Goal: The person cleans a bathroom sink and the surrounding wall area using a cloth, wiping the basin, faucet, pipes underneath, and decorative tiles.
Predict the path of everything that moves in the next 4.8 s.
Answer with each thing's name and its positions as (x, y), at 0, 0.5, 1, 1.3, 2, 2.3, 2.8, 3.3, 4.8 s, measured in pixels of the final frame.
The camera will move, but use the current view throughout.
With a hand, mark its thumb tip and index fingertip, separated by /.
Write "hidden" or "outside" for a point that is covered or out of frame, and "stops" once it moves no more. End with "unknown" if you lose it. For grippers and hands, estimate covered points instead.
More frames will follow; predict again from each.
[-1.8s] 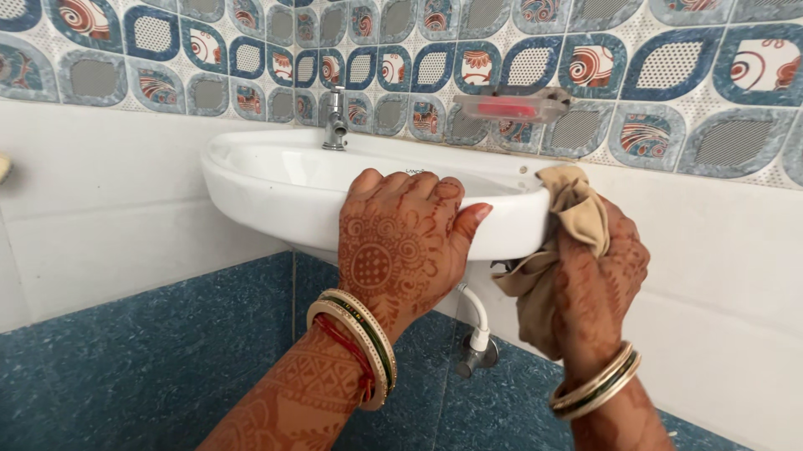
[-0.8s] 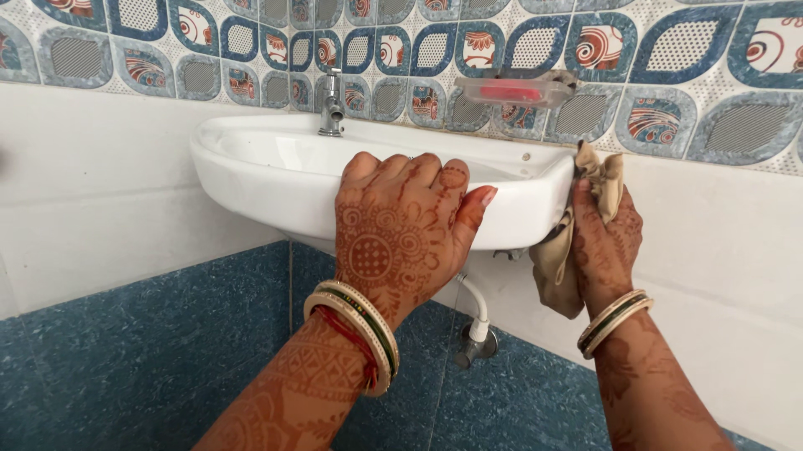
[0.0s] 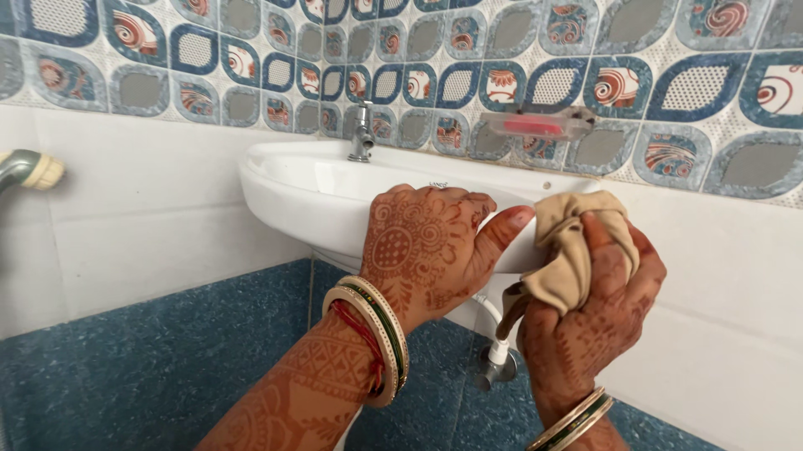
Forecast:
beige cleaning cloth: (567, 251) (520, 227) (556, 263) (573, 258) (561, 261) (553, 251) (467, 247) (318, 320) (339, 241)
left hand: (527, 213)/(482, 217) (527, 234)/(471, 190) (531, 265)/(466, 202) (528, 268)/(468, 208) (523, 260)/(470, 209) (528, 271)/(482, 190) (431, 271)/(474, 197) (261, 326)/(311, 249) (377, 278)/(375, 218)
right hand: (551, 260)/(589, 216) (438, 284)/(467, 238) (500, 296)/(524, 265) (562, 255)/(599, 225) (554, 258)/(588, 225) (494, 271)/(535, 246) (401, 291)/(409, 266) (294, 359)/(330, 278) (470, 239)/(465, 213)

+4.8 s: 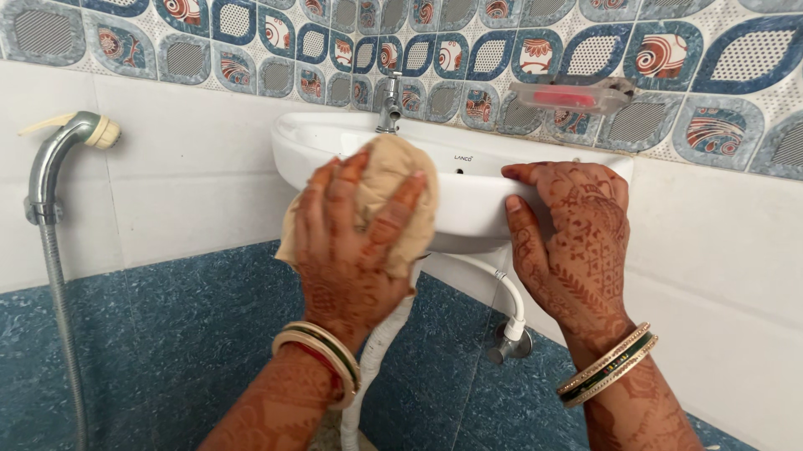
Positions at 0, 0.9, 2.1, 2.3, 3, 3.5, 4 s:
beige cleaning cloth: (376, 200) (329, 215) (358, 218) (336, 214) (304, 222) (359, 238) (438, 261)
left hand: (412, 242)/(415, 176) (350, 187)/(290, 151) (375, 236)/(366, 189) (336, 222)/(325, 173) (254, 179)/(285, 159) (303, 201)/(343, 193) (391, 234)/(427, 228)
right hand: (510, 203)/(506, 175) (506, 195)/(505, 175) (521, 186)/(498, 175) (516, 184)/(500, 174) (487, 184)/(500, 174) (489, 186)/(504, 175) (496, 203)/(506, 177)

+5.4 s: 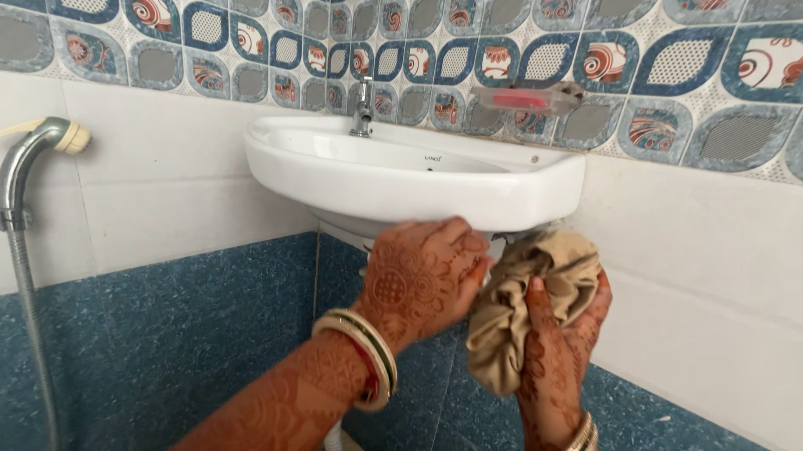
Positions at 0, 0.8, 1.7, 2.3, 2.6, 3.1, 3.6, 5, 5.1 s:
beige cleaning cloth: (527, 294) (561, 247) (517, 280) (583, 264) (551, 283) (499, 282) (468, 282) stops
left hand: (488, 275)/(477, 261) (459, 237)/(460, 155) (478, 233)/(463, 160) (484, 313)/(513, 302) (466, 346)/(477, 324) (461, 349)/(464, 309) (442, 348)/(436, 315) (463, 342)/(455, 315) (464, 344)/(456, 316)
right hand: (532, 281)/(585, 259) (567, 235)/(590, 211) (516, 311)/(498, 273) (586, 304)/(568, 266) (542, 317)/(537, 283) (511, 301)/(522, 264) (477, 312)/(472, 272) (487, 315)/(470, 274) (483, 323)/(474, 276)

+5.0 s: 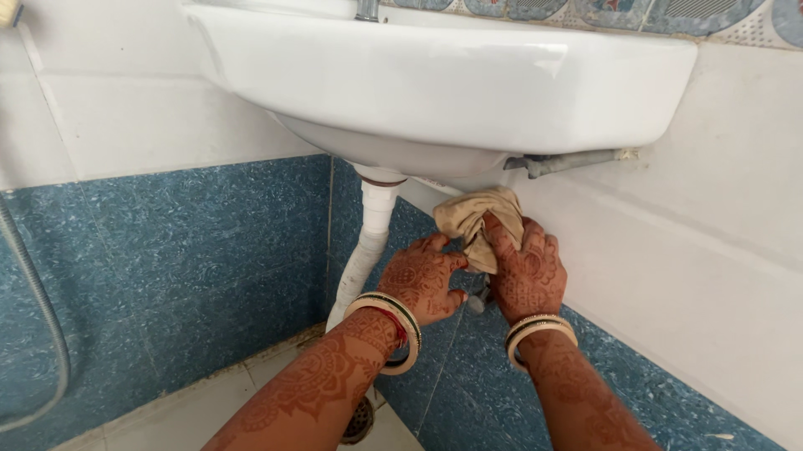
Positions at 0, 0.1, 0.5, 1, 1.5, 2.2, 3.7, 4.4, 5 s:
beige cleaning cloth: (479, 223) (481, 224) (491, 230) (499, 251) (507, 256) (472, 291) (524, 344) (508, 359) (486, 364)
left hand: (465, 297)/(462, 262) (466, 298)/(463, 263) (475, 302)/(468, 262) (468, 313)/(479, 258) (515, 277)/(478, 210) (453, 263)/(458, 243) (467, 267)/(488, 257) (456, 309)/(461, 314) (459, 292)/(467, 295)
right hand: (503, 267)/(489, 213) (498, 276)/(494, 217) (494, 289)/(504, 225) (494, 323)/(507, 256) (523, 240)/(536, 204) (524, 215)/(510, 225) (537, 307)/(533, 285) (512, 312)/(513, 294) (507, 339)/(512, 308)

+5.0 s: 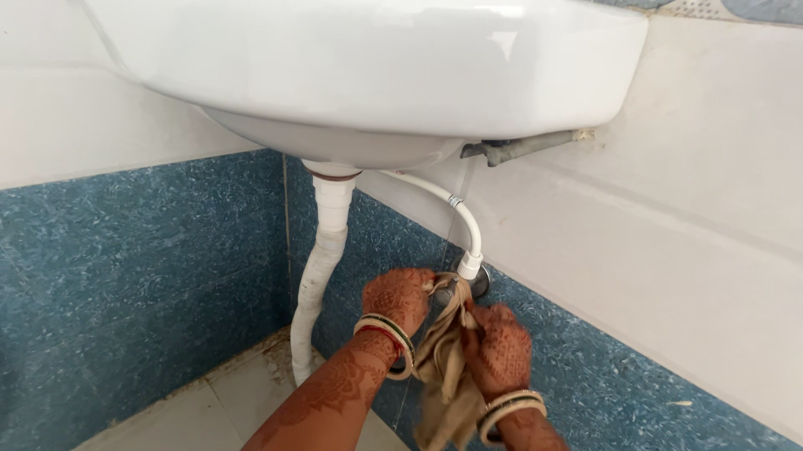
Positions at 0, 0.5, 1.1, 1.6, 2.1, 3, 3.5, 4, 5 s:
beige cleaning cloth: (448, 357) (459, 375) (433, 388) (477, 291) (483, 267) (463, 291) (458, 273) (447, 273) (448, 283)
left hand: (417, 287)/(425, 289) (436, 290)/(434, 266) (442, 380)/(450, 371) (415, 262)/(400, 219) (462, 290)/(461, 237) (445, 300)/(441, 288) (431, 274)/(415, 246) (391, 276)/(408, 245) (396, 294)/(397, 282)
right hand: (468, 329)/(471, 297) (477, 353)/(479, 352) (457, 325)/(448, 319) (514, 265)/(535, 229) (443, 296)/(459, 231) (460, 299)/(508, 251) (466, 281)/(516, 221) (441, 247)/(443, 221) (446, 296)/(438, 257)

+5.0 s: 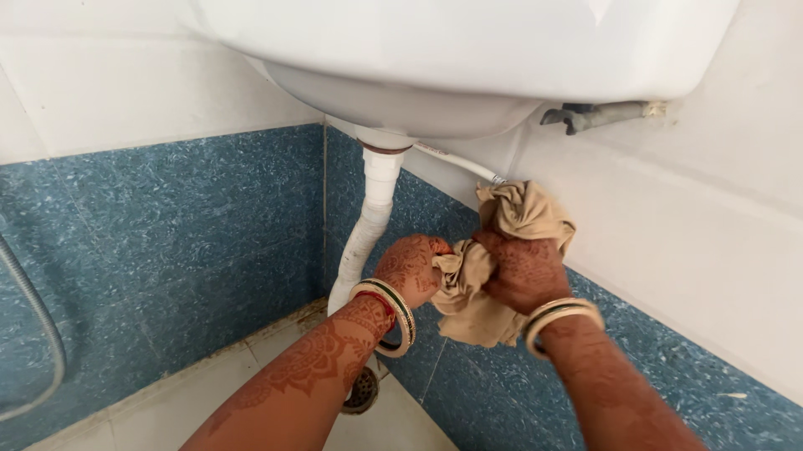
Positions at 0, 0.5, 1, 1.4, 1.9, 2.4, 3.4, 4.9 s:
beige cleaning cloth: (489, 263) (480, 279) (474, 283) (476, 285) (475, 283) (471, 283) (491, 311) (502, 292)
left hand: (436, 271)/(436, 259) (439, 270)/(432, 264) (431, 277)/(432, 265) (437, 280)/(438, 272) (438, 280)/(442, 269) (441, 271)/(445, 250) (469, 272)/(459, 261) (471, 295)/(478, 225)
right hand: (487, 275)/(480, 236) (495, 256)/(499, 253) (498, 257)/(500, 254) (496, 256)/(504, 249) (491, 251)/(485, 250) (490, 268)/(498, 252) (515, 298)/(526, 277) (517, 281)/(535, 267)

